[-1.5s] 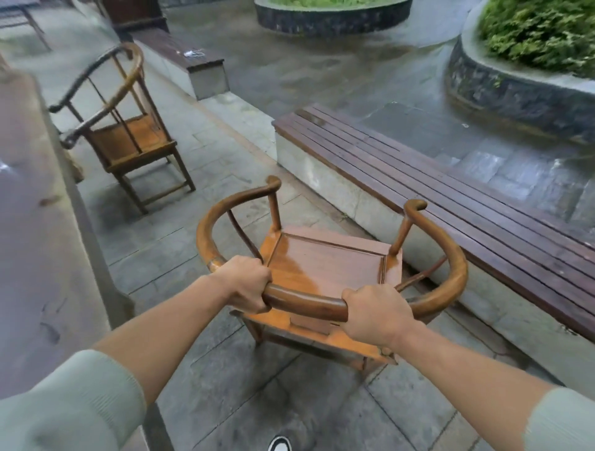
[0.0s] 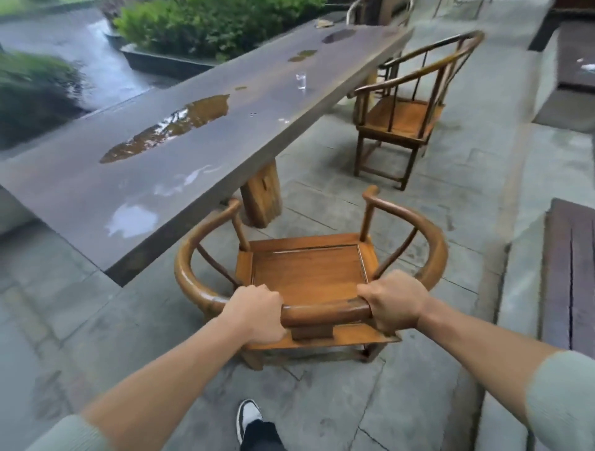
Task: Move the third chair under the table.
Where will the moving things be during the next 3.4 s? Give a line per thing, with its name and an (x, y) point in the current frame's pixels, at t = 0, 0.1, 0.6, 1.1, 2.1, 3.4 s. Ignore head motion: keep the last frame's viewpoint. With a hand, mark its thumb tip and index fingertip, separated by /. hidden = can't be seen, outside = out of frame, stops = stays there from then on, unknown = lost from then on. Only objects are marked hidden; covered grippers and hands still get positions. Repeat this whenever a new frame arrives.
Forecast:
wooden armchair with curved back: (309, 281) (318, 276) (363, 230) (387, 184) (385, 150) (412, 145)
left hand: (287, 329)/(272, 317) (298, 320)/(283, 311) (374, 258)/(357, 259) (401, 211)/(388, 211) (407, 169)/(399, 171) (428, 141)/(386, 142)
right hand: (365, 312)/(373, 304) (372, 301)/(381, 294) (420, 229)/(424, 219) (433, 179)/(432, 173) (414, 145)/(415, 136) (429, 129)/(391, 126)

